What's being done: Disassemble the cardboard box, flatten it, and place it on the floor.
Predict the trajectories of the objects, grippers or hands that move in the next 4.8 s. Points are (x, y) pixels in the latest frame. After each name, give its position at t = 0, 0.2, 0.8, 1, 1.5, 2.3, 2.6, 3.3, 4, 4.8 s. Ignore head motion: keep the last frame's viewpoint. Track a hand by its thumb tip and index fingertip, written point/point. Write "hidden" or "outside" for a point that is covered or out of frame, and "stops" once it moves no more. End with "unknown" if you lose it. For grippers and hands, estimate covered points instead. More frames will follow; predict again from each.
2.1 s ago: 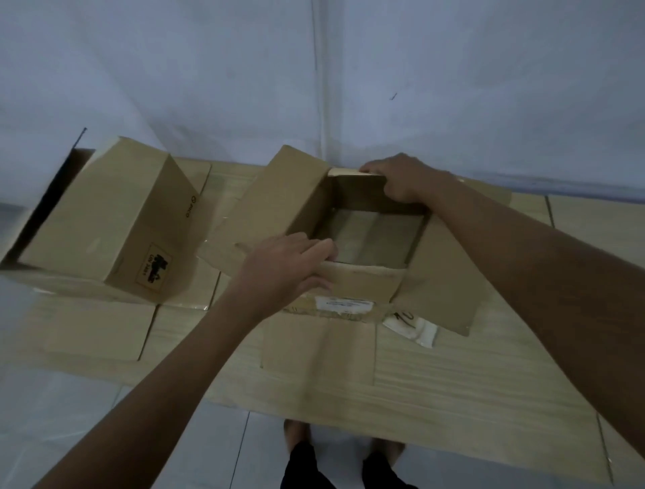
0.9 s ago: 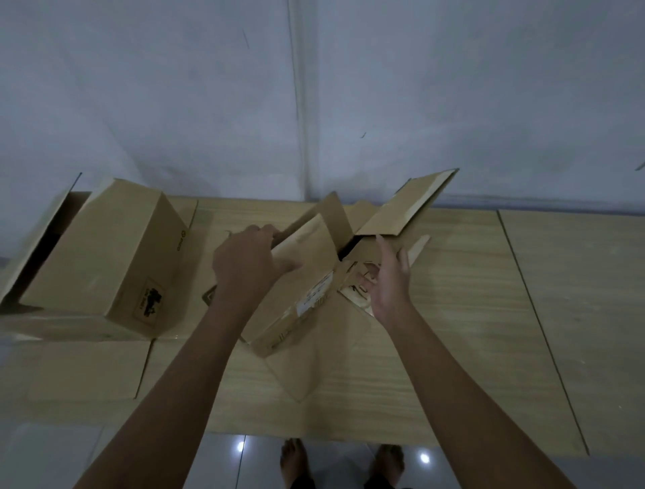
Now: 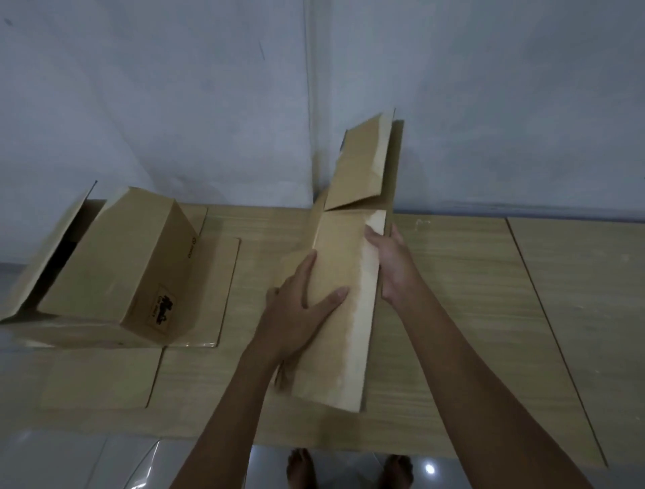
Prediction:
cardboard box marked 112 with torn label: (338, 262) (325, 267) (382, 309) (383, 312) (383, 318) outside outside outside outside outside
left hand: (344, 288)/(312, 251) (363, 282)/(315, 244) (375, 300)/(362, 290) (369, 291)/(325, 270) (326, 268)/(319, 271) (563, 250)/(558, 250) outside outside outside outside
right hand: (365, 232)/(366, 221) (375, 231)/(375, 223) (449, 290)/(453, 276) (446, 303)/(453, 290) (448, 311)/(449, 299) outside outside outside outside outside

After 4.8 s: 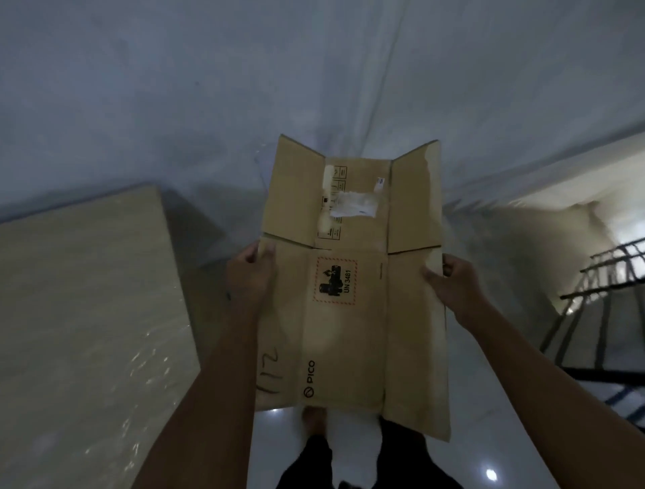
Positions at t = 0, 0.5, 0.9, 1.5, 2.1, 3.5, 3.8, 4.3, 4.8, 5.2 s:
cardboard box marked 112 with torn label: (351, 282) (335, 296) (326, 308) (320, 293) (334, 288) hidden hidden hidden hidden hidden
left hand: (271, 244)/(267, 267) (268, 284)/(258, 293) (275, 305)/(272, 313) (283, 301)/(271, 304) (325, 322)/(310, 307) unknown
right hand: (420, 270)/(420, 265) (381, 261)/(382, 259) (358, 281)/(359, 280) (351, 276)/(360, 276) (356, 309)/(351, 292) unknown

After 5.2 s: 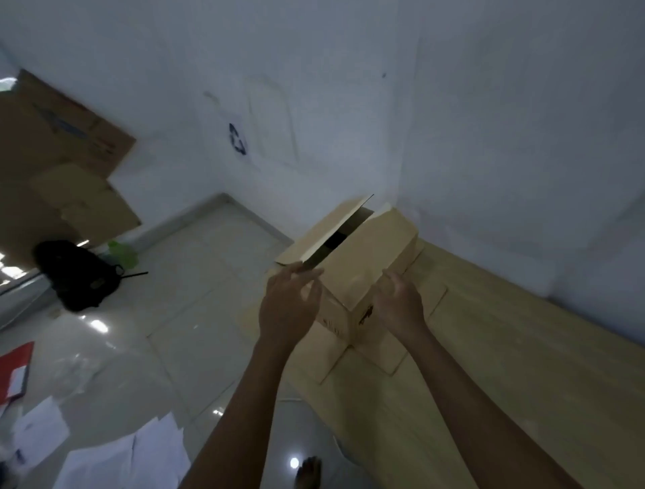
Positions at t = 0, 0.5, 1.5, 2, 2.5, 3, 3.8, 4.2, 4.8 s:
cardboard box with white barcode labels: (348, 272) (347, 268) (395, 296) (405, 308) (406, 303) (392, 296) (392, 304) (385, 308) (377, 250)
left hand: (317, 283)/(320, 269) (309, 251)/(300, 243) (333, 258)/(339, 266) (331, 270)/(296, 266) (395, 302)/(405, 278) (360, 280)/(359, 250) (350, 262)/(337, 233) (347, 262)/(362, 256) (343, 292)/(352, 255)
right hand: (373, 286)/(384, 270) (356, 274)/(377, 278) (457, 332)/(456, 338) (454, 353)/(498, 416) (415, 275)/(434, 236) (461, 260)/(440, 246) (497, 317)/(547, 327) (419, 269)/(439, 287) (392, 242)/(401, 226)

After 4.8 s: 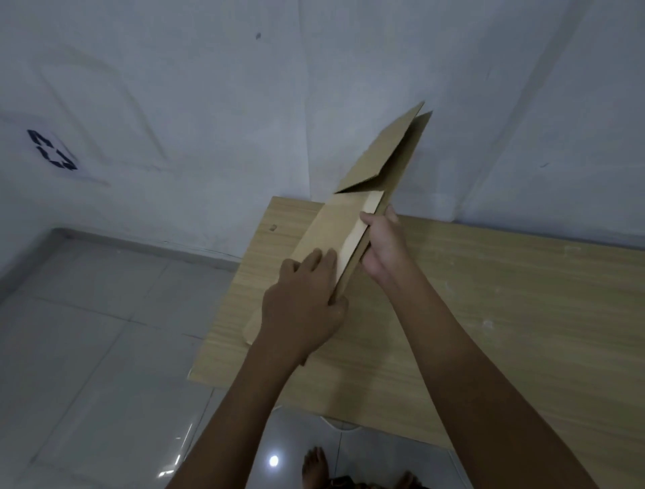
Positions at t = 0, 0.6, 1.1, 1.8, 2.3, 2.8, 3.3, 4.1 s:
cardboard box with white barcode labels: (338, 232) (364, 292) (366, 305) (406, 310) outside outside outside outside
left hand: (344, 291)/(332, 248) (388, 313)/(366, 289) (358, 294)/(340, 274) (356, 262)/(348, 257) (617, 327)/(603, 306) outside outside outside
right hand: (359, 220)/(362, 201) (421, 273)/(420, 263) (423, 311)/(440, 300) (481, 340)/(483, 329) outside outside outside outside

